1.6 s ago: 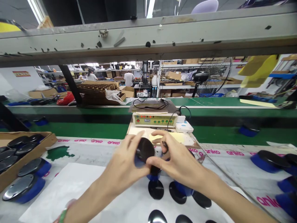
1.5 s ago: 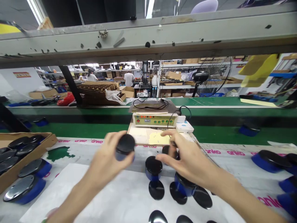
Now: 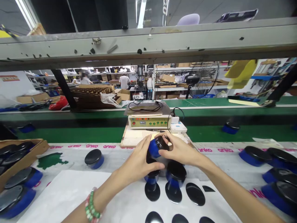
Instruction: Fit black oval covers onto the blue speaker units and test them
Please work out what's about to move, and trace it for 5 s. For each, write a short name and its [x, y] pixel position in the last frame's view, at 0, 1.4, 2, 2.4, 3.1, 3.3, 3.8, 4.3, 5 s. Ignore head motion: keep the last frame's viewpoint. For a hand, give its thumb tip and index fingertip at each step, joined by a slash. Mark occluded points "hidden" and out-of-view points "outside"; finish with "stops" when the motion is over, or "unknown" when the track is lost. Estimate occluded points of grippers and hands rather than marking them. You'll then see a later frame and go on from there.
blue speaker with black oval top: [158, 147] hidden [109, 159] stops
blue speaker with black oval top: hidden [211, 113] [146, 156] [143, 160] [158, 168] [157, 168] [169, 180] [167, 146] hidden
blue speaker with black oval top: hidden hidden hidden hidden hidden hidden hidden [254, 153] [180, 154]
black test cable with plug: hidden hidden [170, 157] [165, 159] hidden hidden hidden hidden [207, 138]
right hand: [161, 150]/[162, 144] [205, 109]/[208, 109] [178, 157]/[176, 169] [169, 160]/[172, 174] [174, 175]/[171, 185] [173, 177]/[168, 185] [183, 187]/[179, 191] [246, 131]/[249, 131] [192, 156]/[188, 137]

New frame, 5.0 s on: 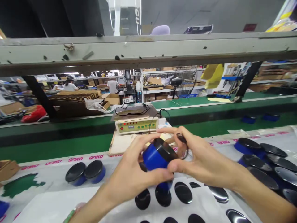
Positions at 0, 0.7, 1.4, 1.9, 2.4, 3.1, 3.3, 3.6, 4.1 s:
blue speaker with black oval top: [159, 157] [135, 161] [134, 169] [143, 177] [145, 180] [129, 155] [174, 159] [182, 168] [183, 169]
blue speaker with black oval top: hidden hidden hidden hidden hidden hidden hidden [248, 143] [204, 134]
black test cable with plug: [181, 139] [157, 159] [154, 163] hidden hidden [181, 161] [235, 119] [253, 135] [233, 134]
left hand: [171, 171]/[161, 135] [121, 147]/[137, 147] [132, 158]/[143, 153] [145, 194]/[158, 191] [136, 194]/[158, 206] [139, 161]/[137, 139] [180, 169]/[175, 145] [192, 185]/[191, 160] [189, 152]/[190, 135]
right hand: [168, 158]/[166, 139] [161, 160]/[156, 164] [160, 163]/[159, 176] [165, 179]/[153, 180] [162, 187]/[153, 189] [187, 164]/[183, 160] [235, 122]/[221, 130] [237, 135]/[242, 138] [208, 141]/[213, 132]

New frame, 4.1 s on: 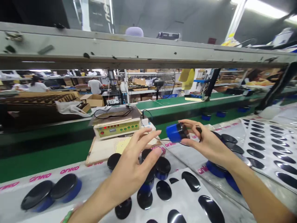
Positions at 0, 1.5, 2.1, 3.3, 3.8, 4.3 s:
blue speaker with black oval top: [148, 181] [148, 181] [148, 181] [148, 181] [143, 178] [144, 170]
blue speaker with black oval top: [177, 132] [98, 174] [110, 180] [104, 176] [140, 215] [140, 215]
black test cable with plug: [199, 130] [123, 164] hidden hidden hidden hidden
left hand: [160, 153]/[163, 136] [90, 155]/[114, 155] [115, 190]/[118, 171] [116, 189]/[108, 155] [148, 194]/[144, 172] [148, 184]/[146, 159]
right hand: [181, 139]/[185, 129] [126, 167]/[127, 177] [132, 177]/[127, 184] [182, 138]/[181, 138] [158, 170]/[151, 154] [157, 164]/[152, 154]

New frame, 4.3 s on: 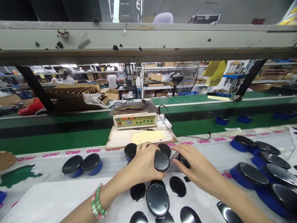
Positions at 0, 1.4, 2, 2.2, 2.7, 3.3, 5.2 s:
blue speaker with black oval top: [161, 162] [72, 182] [72, 186] stops
blue speaker with black oval top: [183, 162] [176, 156] stops
blue speaker with black oval top: [158, 199] [158, 199] [162, 186] [157, 165] stops
blue speaker with black oval top: [164, 150] [162, 151] [165, 148] [164, 148] [159, 147] stops
blue speaker with black oval top: hidden hidden [211, 122] [211, 122] [211, 122] [211, 122] [184, 100]
left hand: [164, 176]/[163, 153] [78, 182]/[74, 167] [170, 205]/[166, 170] [169, 176]/[160, 153] [159, 176]/[156, 152] [146, 158]/[146, 145] [147, 154]/[146, 141]
right hand: [175, 159]/[170, 148] [160, 152]/[156, 147] [163, 153]/[159, 144] [164, 153]/[159, 142] [163, 153]/[159, 140] [147, 161]/[144, 146] [181, 101]/[183, 100]

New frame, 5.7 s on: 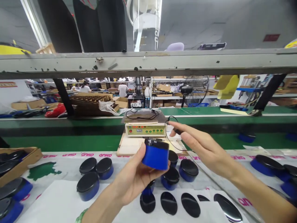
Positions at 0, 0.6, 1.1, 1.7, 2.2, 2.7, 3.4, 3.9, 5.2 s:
blue speaker with black oval top: [156, 162] [156, 162] [156, 162] [156, 162] [156, 162] [156, 162] [156, 162] [156, 162] [158, 149]
blue speaker with black oval top: [156, 154] [150, 159] [152, 157] [165, 164] [165, 171] [161, 196] [169, 207] stops
black test cable with plug: [177, 131] [170, 157] hidden hidden hidden hidden hidden hidden hidden
left hand: [147, 143]/[160, 145] [139, 142]/[157, 148] [164, 162]/[154, 146] [158, 180]/[172, 172] [157, 180]/[169, 180] [165, 210]/[168, 173] outside/[171, 187] [146, 197]/[158, 178] [165, 157]/[160, 140]
right hand: [177, 142]/[166, 127] [178, 162]/[169, 156] [186, 169]/[170, 157] [175, 173]/[170, 177] [174, 179]/[171, 184] [176, 197]/[170, 199] [204, 150]/[203, 145] [172, 185]/[161, 165] [161, 150]/[155, 140]

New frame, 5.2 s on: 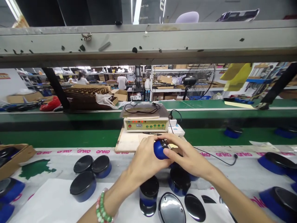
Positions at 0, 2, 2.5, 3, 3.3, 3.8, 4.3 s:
blue speaker with black oval top: [161, 149] [171, 158] [166, 158] [109, 154] [125, 168] [124, 169] hidden
left hand: [168, 157]/[163, 138] [172, 167]/[169, 148] [167, 168]/[170, 144] [115, 157]/[112, 137] [125, 176]/[129, 155] [125, 177]/[128, 158] [119, 176]/[128, 158]
right hand: [164, 150]/[158, 138] [191, 172]/[182, 154] [167, 159]/[161, 137] [179, 155]/[174, 151] [177, 166]/[172, 161] [179, 160]/[176, 159] [167, 155]/[163, 149]

